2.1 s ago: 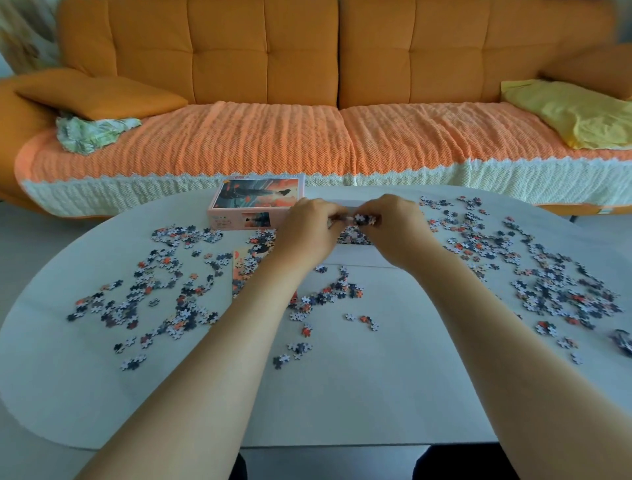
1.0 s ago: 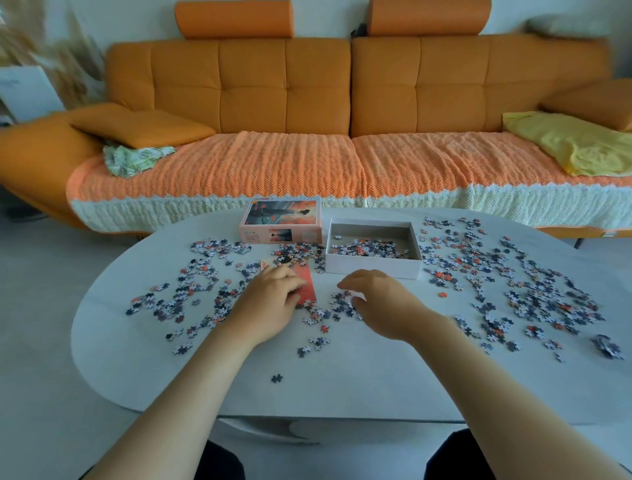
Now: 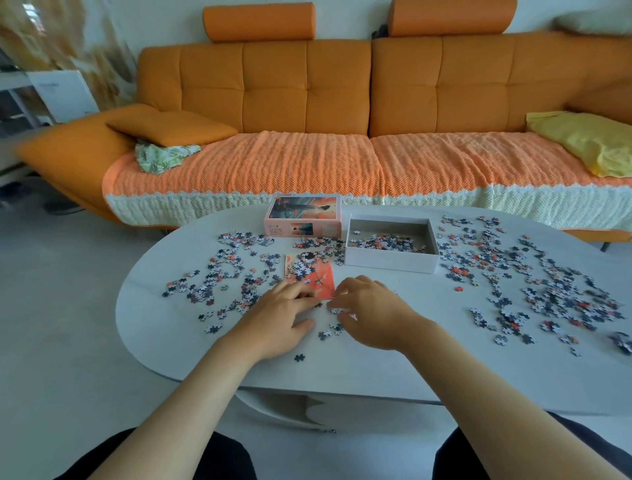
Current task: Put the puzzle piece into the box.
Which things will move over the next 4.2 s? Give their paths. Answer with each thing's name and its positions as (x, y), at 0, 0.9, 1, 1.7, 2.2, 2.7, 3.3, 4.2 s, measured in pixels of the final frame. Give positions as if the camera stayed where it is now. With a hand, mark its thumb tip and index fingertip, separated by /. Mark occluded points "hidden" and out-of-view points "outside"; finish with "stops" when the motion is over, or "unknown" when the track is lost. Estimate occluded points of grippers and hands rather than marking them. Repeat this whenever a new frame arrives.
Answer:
handful of puzzle pieces: (333, 315) (367, 307) (375, 307) (385, 300) (385, 300) (376, 291) (379, 267) (382, 239)
left hand: (315, 315)/(325, 292) (351, 311)/(358, 302) (363, 305)/(369, 296) (371, 301)/(377, 277) (361, 318)/(373, 280) (380, 309)/(377, 276) (374, 274)/(380, 270) (366, 239)/(376, 225)
right hand: (339, 310)/(325, 303) (363, 303)/(361, 288) (376, 297)/(369, 286) (407, 305)/(384, 279) (395, 314)/(381, 275) (374, 308)/(372, 280) (383, 273)/(378, 273) (395, 240)/(382, 238)

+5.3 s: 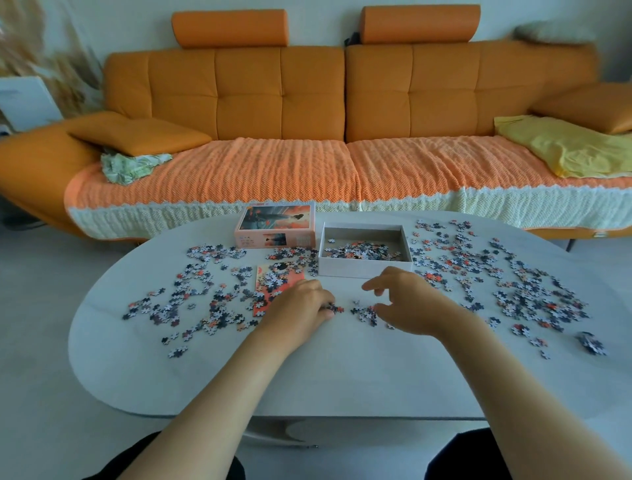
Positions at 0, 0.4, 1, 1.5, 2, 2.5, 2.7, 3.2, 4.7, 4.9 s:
orange illustrated instruction card: (276, 285) (276, 285) (276, 285) (276, 285) (276, 285) (276, 285) (276, 285) (276, 285) (296, 300) (310, 300)
handful of puzzle pieces: (353, 312) (363, 310) (351, 304) (347, 301) (353, 242) hidden hidden hidden hidden hidden
pile of puzzle pieces: (197, 312) (197, 312) (197, 312) (197, 312) (197, 312) (197, 312) (197, 312) (202, 310) (265, 351) (296, 348)
left hand: (335, 309)/(337, 296) (354, 307)/(358, 291) (346, 306)/(351, 293) (346, 307)/(348, 297) (348, 237)/(353, 236) (345, 264)/(347, 258) (341, 295)/(342, 280) (238, 295)/(227, 272) (269, 371)/(260, 312) (304, 364)/(292, 306)
right hand: (375, 302)/(360, 284) (385, 301)/(365, 297) (353, 315)/(351, 304) (354, 304)/(353, 299) (360, 239)/(352, 242) (358, 274)/(348, 262) (359, 301)/(351, 291) (283, 295)/(270, 285) (277, 363)/(263, 332) (304, 362)/(291, 345)

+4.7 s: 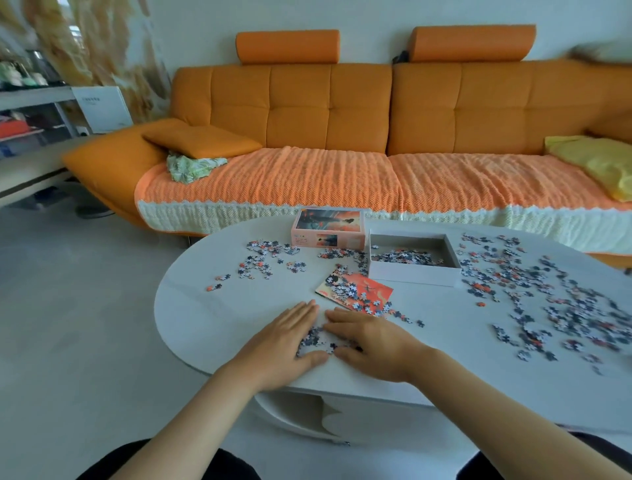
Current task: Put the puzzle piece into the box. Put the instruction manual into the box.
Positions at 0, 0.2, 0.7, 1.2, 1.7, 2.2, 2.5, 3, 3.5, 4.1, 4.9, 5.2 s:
orange illustrated instruction card: (354, 292) (367, 294) (369, 294) (369, 292) (368, 301) (400, 283) (420, 249) (414, 233) (421, 234) (436, 220) (413, 250) (421, 249)
pile of puzzle pieces: (318, 338) (347, 338) (364, 337) stops
left hand: (330, 351)/(319, 300) (362, 349)/(349, 298) (337, 278)/(328, 270) (339, 276)/(336, 272) (331, 295)/(336, 290) (340, 255)/(348, 261) (366, 261)/(374, 248) (379, 275)/(376, 276) (400, 265)/(396, 257) (409, 281)/(405, 263) (391, 269)/(380, 245) (381, 254)/(380, 235)
right hand: (335, 347)/(322, 319) (360, 348)/(347, 333) (387, 292)/(385, 285) (380, 299)/(381, 284) (382, 311)/(379, 277) (412, 271)/(406, 270) (445, 242)/(433, 245) (446, 235)/(433, 228) (449, 230)/(435, 226) (451, 234)/(434, 223) (411, 279)/(402, 272) (420, 273)/(411, 261)

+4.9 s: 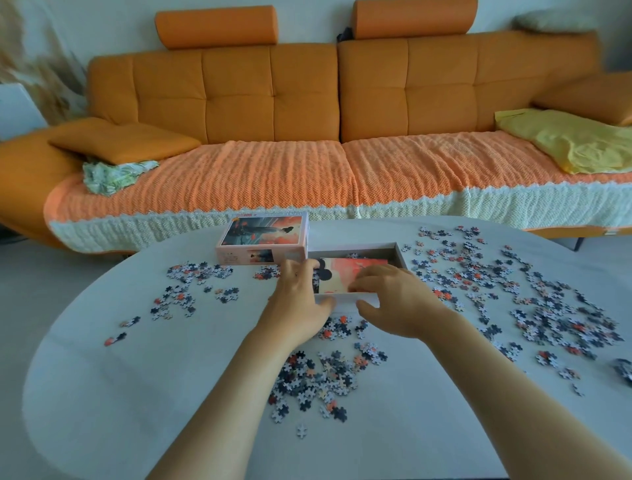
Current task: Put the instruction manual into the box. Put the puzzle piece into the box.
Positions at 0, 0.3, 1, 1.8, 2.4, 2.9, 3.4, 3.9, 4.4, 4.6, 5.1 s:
pile of puzzle pieces: (316, 376) (316, 376) (304, 362) (341, 336) hidden hidden hidden hidden hidden hidden hidden
handful of puzzle pieces: hidden hidden hidden hidden (348, 330) (353, 259) (359, 275) hidden hidden hidden hidden
left hand: (334, 291)/(320, 260) (321, 273)/(319, 249) (308, 407)/(299, 314) (339, 363)/(327, 297) (342, 337)/(344, 321) (343, 263)/(348, 258) (355, 271)/(358, 271) (319, 309)/(314, 298) (318, 365)/(310, 312) (267, 405)/(258, 354) (297, 350)/(283, 335)
right hand: (358, 300)/(350, 290) (369, 290)/(359, 275) (314, 380)/(311, 325) (344, 359)/(347, 303) (362, 334)/(352, 329) (372, 260)/(366, 256) (367, 266)/(358, 276) (346, 302)/(328, 300) (353, 330)/(334, 316) (372, 355)/(353, 322) (353, 336)/(337, 306)

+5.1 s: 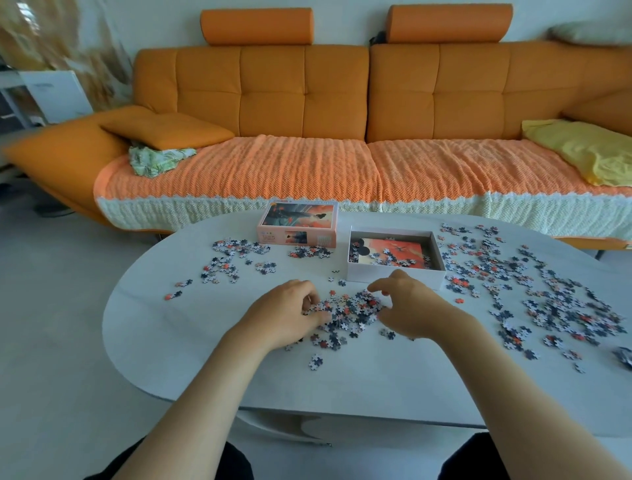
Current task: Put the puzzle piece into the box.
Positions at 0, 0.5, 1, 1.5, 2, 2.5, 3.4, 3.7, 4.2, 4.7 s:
handful of puzzle pieces: (346, 311) (358, 303) (370, 267) (386, 254) hidden hidden hidden hidden hidden hidden
handful of puzzle pieces: hidden hidden (353, 315) (353, 315) (353, 315) (347, 316) (363, 319) (374, 316) (363, 312) (368, 299)
left hand: (333, 313)/(319, 301) (354, 310)/(357, 297) (367, 276)/(366, 270) (377, 247)/(379, 243) (343, 254)/(351, 249) (346, 302)/(349, 290) (370, 339)/(349, 280) (383, 329)/(373, 288) (361, 332)/(354, 285) (359, 304)/(364, 293)
right hand: (380, 307)/(366, 282) (364, 308)/(358, 297) (380, 275)/(379, 272) (397, 245)/(392, 248) (388, 257)/(379, 256) (374, 296)/(354, 296) (403, 331)/(394, 307) (400, 314)/(389, 310) (363, 332)/(366, 287) (377, 308)/(369, 300)

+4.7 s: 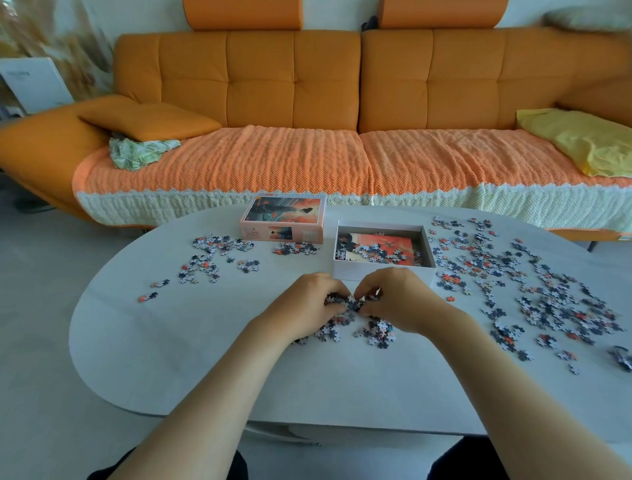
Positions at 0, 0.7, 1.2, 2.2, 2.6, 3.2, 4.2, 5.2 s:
open white puzzle box: (383, 253) (383, 253) (383, 250) (367, 257) (371, 262) stops
handful of puzzle pieces: (353, 300) (374, 241) hidden hidden hidden hidden hidden hidden
handful of puzzle pieces: hidden (357, 318) (357, 318) (357, 318) (357, 318) (346, 322) (357, 326) (362, 296)
left hand: (345, 304)/(351, 292) (369, 239)/(372, 221) (363, 265)/(363, 254) (334, 273)/(341, 254) (285, 349)/(281, 334) (331, 324)/(324, 287) (323, 331)/(332, 312) (351, 300)/(358, 298)
right hand: (364, 308)/(355, 300) (378, 242)/(374, 230) (373, 258)/(372, 261) (375, 269)/(358, 257) (345, 310)/(321, 293) (366, 313)/(344, 304) (400, 321)/(383, 317) (375, 299)/(369, 296)

